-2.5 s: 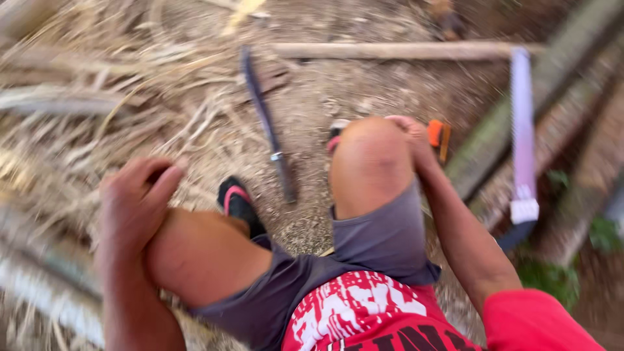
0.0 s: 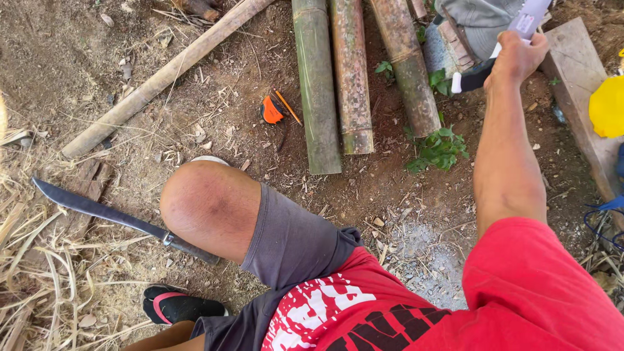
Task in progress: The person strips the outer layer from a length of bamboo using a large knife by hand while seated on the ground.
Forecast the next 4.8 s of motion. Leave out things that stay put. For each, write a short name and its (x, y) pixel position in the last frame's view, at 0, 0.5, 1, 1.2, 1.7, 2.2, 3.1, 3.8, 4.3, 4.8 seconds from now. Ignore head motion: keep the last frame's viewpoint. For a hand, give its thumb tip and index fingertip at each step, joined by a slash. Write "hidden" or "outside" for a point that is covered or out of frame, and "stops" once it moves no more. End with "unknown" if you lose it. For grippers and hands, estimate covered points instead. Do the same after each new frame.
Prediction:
large machete knife: (125, 220) (125, 220) (125, 220) (125, 220) (132, 214) (124, 210) (59, 278) (72, 208) (2, 278) (64, 237)
hand saw with black handle: (527, 21) (503, 21) hidden hidden hidden hidden hidden hidden hidden hidden
right hand: (502, 34)/(525, 30) (482, 35)/(510, 28) unknown

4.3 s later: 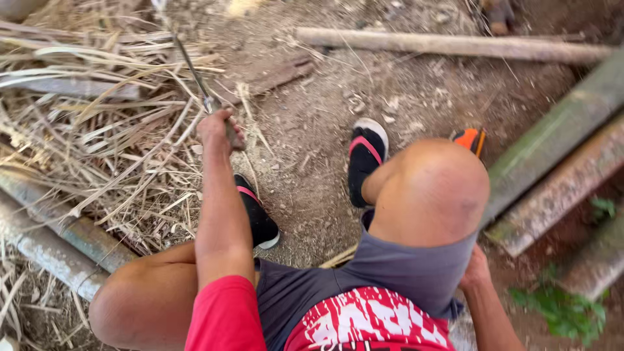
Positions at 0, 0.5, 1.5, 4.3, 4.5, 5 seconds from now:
large machete knife: (198, 80) (249, 90) (275, 117) (170, 77) (21, 136) outside
thick green bamboo length: (561, 132) (561, 132) (572, 143) hidden hidden hidden
left hand: (232, 113)/(230, 116) (261, 127)/(259, 125) (293, 167)/(289, 165) (197, 164)/(189, 161) (70, 254)/(63, 256) outside

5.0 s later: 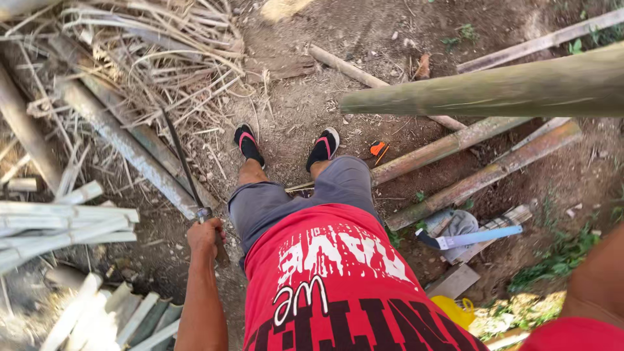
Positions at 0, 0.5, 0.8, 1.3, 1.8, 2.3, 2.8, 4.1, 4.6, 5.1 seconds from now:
large machete knife: (191, 183) (192, 155) (176, 103) (213, 76) (191, 183) (197, 201) (201, 158) (205, 109) (198, 136) (161, 84)
thick green bamboo length: (507, 91) (355, 35) (312, 14) (327, 23) (339, 58) (334, 75) (365, 143) (361, 54) (338, 31) outside
left hand: (220, 222)/(214, 222) (200, 209)/(194, 209) (168, 168)/(163, 164) (218, 147)/(210, 136) (204, 206)/(204, 211) (209, 221)/(211, 226) (197, 186)/(192, 190) (205, 148)/(198, 151) (207, 174)/(202, 175) (166, 121)/(160, 122)
right hand: (567, 80)/(567, 71) (435, 33)/(433, 21) (372, 9)/(381, 5) (376, 8)/outside (410, 68)/(448, 29) (367, 82)/(415, 55) (314, 179)/(352, 165) (379, 70)/(427, 37) (366, 34)/outside outside

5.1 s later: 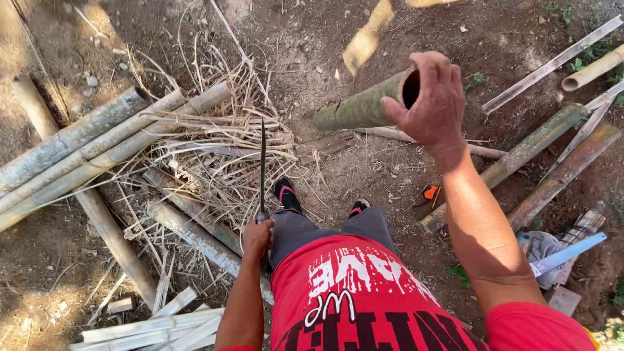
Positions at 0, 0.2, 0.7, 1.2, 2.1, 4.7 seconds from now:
large machete knife: (262, 193) (249, 168) (281, 116) (342, 120) (322, 121) (325, 112)
thick green bamboo length: (369, 105) (344, 87) (319, 67) (340, 67) (358, 70) hidden
left hand: (273, 222)/(266, 225) (258, 201)/(252, 204) (275, 171)/(271, 168) (315, 165)/(310, 160) (308, 171)/(297, 165) (310, 163)/(305, 163)
right hand: (385, 97)/(417, 57) (363, 86)/(394, 42) (345, 75)/(367, 26) (373, 78)/(398, 36) (382, 73)/(413, 30) unknown

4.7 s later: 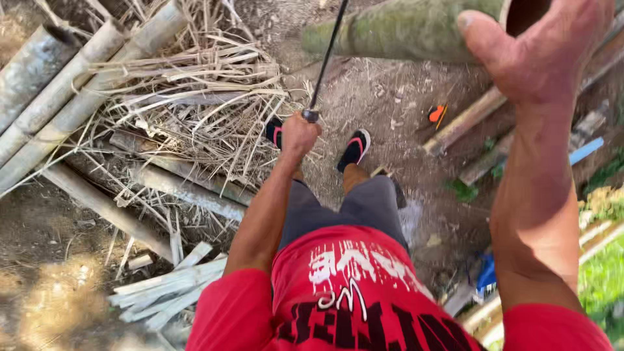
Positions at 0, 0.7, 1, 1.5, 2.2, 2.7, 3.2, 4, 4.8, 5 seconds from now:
large machete knife: (325, 63) (329, 60) (329, 62) (338, 42) (338, 41) (343, 40) (341, 57) (350, 57) (306, 95) (304, 93)
thick green bamboo length: hidden (410, 47) (413, 40) (421, 35) (424, 45) (426, 40) (424, 47) (435, 74) (434, 76) (435, 83)
left hand: (315, 134)/(307, 133) (323, 127)/(316, 120) (314, 127)/(309, 127) (334, 112)/(323, 111) (338, 107)/(329, 100) (337, 111)/(328, 98) (327, 118)/(317, 110) (335, 122)/(325, 115) (303, 140)/(295, 141) (305, 143)/(292, 143)

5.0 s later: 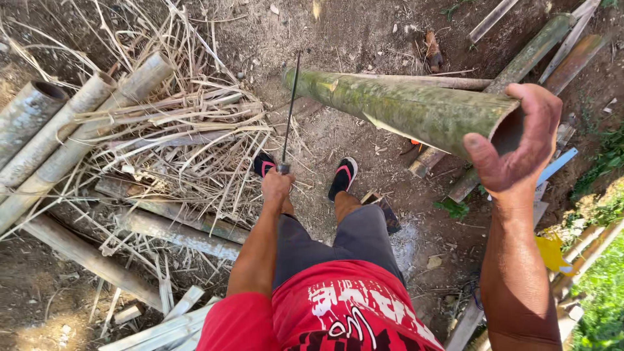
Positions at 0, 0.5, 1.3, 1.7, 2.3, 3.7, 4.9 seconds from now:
large machete knife: (289, 125) (257, 83) (327, 193) (280, 137) (307, 133) (319, 138) (319, 174)
thick green bamboo length: (402, 107) (411, 112) (414, 133) (435, 135) (362, 127) (389, 135) (488, 196)
left hand: (292, 172)/(280, 173) (349, 156)/(341, 146) (415, 175)/(398, 168) (311, 216)/(295, 207) (288, 193)/(277, 182) (303, 198)/(293, 192) (307, 225)/(303, 226)
right hand: (468, 135)/(514, 94) (497, 81)/(495, 51) (466, 86)/(464, 67) (514, 111)/(522, 85) (429, 176)/(464, 123) (478, 175)/(518, 142) (477, 229)/(527, 212)

